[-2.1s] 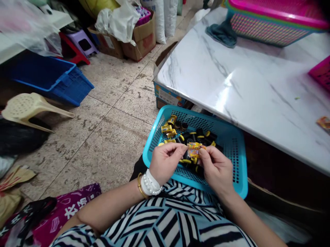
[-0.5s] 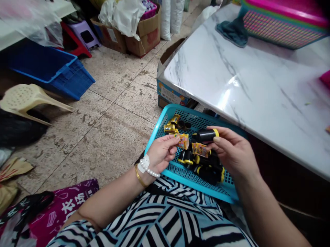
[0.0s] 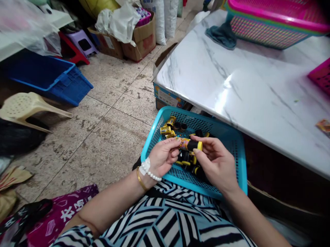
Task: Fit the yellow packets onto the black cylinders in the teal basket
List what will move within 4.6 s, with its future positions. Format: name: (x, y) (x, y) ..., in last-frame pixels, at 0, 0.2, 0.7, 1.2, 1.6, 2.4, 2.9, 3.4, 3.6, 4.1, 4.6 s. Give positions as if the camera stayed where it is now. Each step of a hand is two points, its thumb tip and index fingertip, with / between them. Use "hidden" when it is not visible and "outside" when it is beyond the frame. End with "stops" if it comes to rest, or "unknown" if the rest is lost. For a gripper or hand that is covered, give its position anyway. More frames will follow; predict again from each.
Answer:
yellow printed packet sleeve: (184, 143) (185, 144) (186, 148) (189, 149) (185, 151) (187, 151) (187, 155) (189, 155) (185, 156) (193, 156) (187, 160)
black cylinder with yellow cap: (194, 145) (196, 145) (191, 152) (193, 151) (188, 152) (188, 151) (188, 155) (191, 155) (187, 156) (194, 158) (188, 162)
left hand: (183, 141)/(180, 143) (182, 140)/(180, 143) (191, 152)/(188, 147) (194, 152)/(197, 148) (191, 152)/(194, 147) (194, 155)/(194, 149) (189, 160)/(193, 152) (193, 148)/(186, 155) (187, 140)/(183, 155) (197, 152)/(193, 157) (196, 161)/(187, 170)
right hand: (196, 148)/(198, 141) (194, 149)/(198, 143) (196, 159)/(195, 148) (197, 157)/(197, 148) (195, 159)/(196, 150) (194, 157)/(193, 150) (193, 159)/(193, 154) (194, 161)/(195, 147) (192, 162)/(193, 152) (199, 163)/(200, 161) (195, 170)/(193, 166)

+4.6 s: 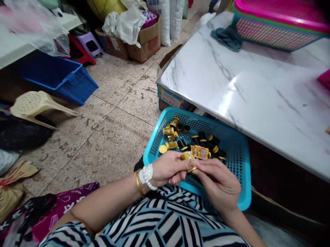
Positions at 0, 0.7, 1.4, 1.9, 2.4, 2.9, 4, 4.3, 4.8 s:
yellow printed packet sleeve: (189, 161) (183, 137) stops
black cylinder with yellow cap: (190, 163) (183, 137) stops
yellow printed packet sleeve: hidden hidden (197, 150) (200, 150) (201, 151) (221, 158) (234, 197) (222, 185) (219, 184)
left hand: (198, 163)/(189, 171) (176, 152)/(178, 148) (182, 153)/(182, 151) (193, 153)/(187, 146) (195, 155)/(191, 154) (211, 165)/(206, 167) (244, 205)/(217, 189) (236, 198)/(212, 186) (227, 188)/(210, 180)
right hand: (197, 171)/(196, 167) (195, 136)/(196, 128) (206, 150)/(206, 144) (207, 147)/(208, 145) (206, 149)/(205, 154) (229, 162)/(223, 161) (243, 211)/(230, 208) (231, 197)/(222, 195) (228, 197)/(220, 201)

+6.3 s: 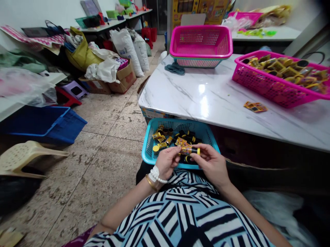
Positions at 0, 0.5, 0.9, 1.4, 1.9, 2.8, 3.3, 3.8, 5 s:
yellow printed packet sleeve: (186, 150) (183, 150) (182, 150) (179, 147) (180, 152) (181, 148) (182, 152) (179, 153) (178, 138)
black cylinder with yellow cap: (193, 151) (186, 151) (184, 150) (181, 147) (181, 153) (182, 148) (184, 152) (181, 153) (179, 137)
left hand: (182, 146)/(181, 150) (190, 151)/(189, 150) (187, 150)/(188, 148) (184, 145)/(183, 150) (180, 143)/(182, 155) (182, 144)/(181, 150) (185, 153)/(186, 151) (184, 154)/(184, 152) (189, 155)/(186, 148)
right hand: (192, 154)/(194, 146) (191, 156)/(190, 143) (188, 156)/(188, 149) (184, 151)/(185, 149) (184, 154)/(183, 149) (186, 155)/(187, 147) (186, 157)/(188, 151) (184, 160)/(185, 151) (184, 134)/(183, 132)

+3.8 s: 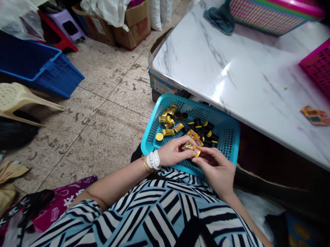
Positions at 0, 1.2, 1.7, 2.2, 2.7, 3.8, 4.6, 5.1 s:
yellow printed packet sleeve: (191, 149) (193, 129) hidden hidden hidden hidden hidden hidden
black cylinder with yellow cap: (193, 150) (195, 129) hidden hidden hidden hidden hidden hidden
yellow printed packet sleeve: hidden hidden (189, 138) (206, 137) (193, 141) (192, 142) (185, 138) (167, 126)
left hand: (200, 154)/(198, 150) (205, 157)/(196, 142) (199, 156)/(196, 162) (192, 139)/(189, 142) (196, 136)/(190, 136) (186, 134)/(190, 142) (183, 133)/(177, 140) (165, 119)/(165, 126)
right hand: (195, 158)/(199, 149) (204, 128)/(203, 123) (195, 136)/(193, 134) (208, 132)/(207, 134) (198, 136)/(199, 134) (201, 146)/(197, 151) (188, 148)/(187, 144) (179, 154)/(175, 147)

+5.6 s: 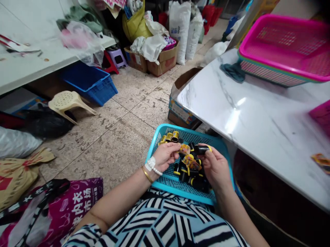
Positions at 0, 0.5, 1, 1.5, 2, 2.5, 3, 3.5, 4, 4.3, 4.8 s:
yellow printed packet sleeve: (184, 149) (186, 148) (188, 153) (190, 154) (182, 158) (184, 163) (188, 162) (190, 162) (185, 165) (187, 161) (190, 163)
black cylinder with yellow cap: (203, 149) (195, 152) (198, 156) (201, 158) (190, 163) (188, 165) (191, 164) (194, 164) (187, 167) (189, 163) (191, 165)
left hand: (183, 146)/(183, 150) (184, 145)/(182, 149) (187, 147)/(187, 151) (189, 150)/(189, 154) (191, 162)/(187, 158) (193, 166)/(191, 162) (193, 164)/(192, 162) (194, 167)/(195, 159) (190, 166)/(188, 167) (194, 164)/(192, 160) (193, 170)/(194, 166)
right hand: (205, 151)/(200, 146) (198, 154)/(195, 147) (199, 159)/(198, 151) (196, 160)/(201, 154) (191, 169)/(193, 155) (194, 171)/(193, 162) (195, 172)/(196, 166) (196, 171)/(197, 165) (189, 172)/(190, 166) (192, 168)/(193, 163) (191, 168)/(190, 164)

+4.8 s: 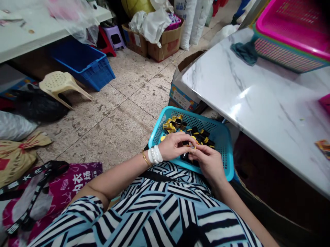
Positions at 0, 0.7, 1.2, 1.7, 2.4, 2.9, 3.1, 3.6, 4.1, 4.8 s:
yellow printed packet sleeve: (192, 145) (192, 150) (190, 149) (191, 152) (195, 148) (192, 145) (194, 149) (195, 155) (195, 146) (197, 150)
black cylinder with yellow cap: (193, 146) (193, 151) (191, 150) (192, 151) (197, 149) (195, 146) (196, 151) (196, 156) (197, 147) (198, 151)
left hand: (196, 151)/(196, 148) (195, 147)/(191, 150) (192, 142)/(188, 146) (194, 158)/(191, 148) (199, 155)/(203, 150) (200, 149)/(194, 148) (202, 146)/(191, 153) (199, 148)/(194, 152) (200, 148)/(198, 146) (198, 146)/(194, 152)
right hand: (193, 149)/(192, 146) (194, 157)/(194, 150) (192, 156)/(195, 146) (193, 157)/(195, 150) (198, 153)/(199, 146) (201, 148)/(197, 149) (198, 154)/(198, 147) (200, 156)/(201, 154) (199, 154)/(201, 149) (199, 155)/(198, 147)

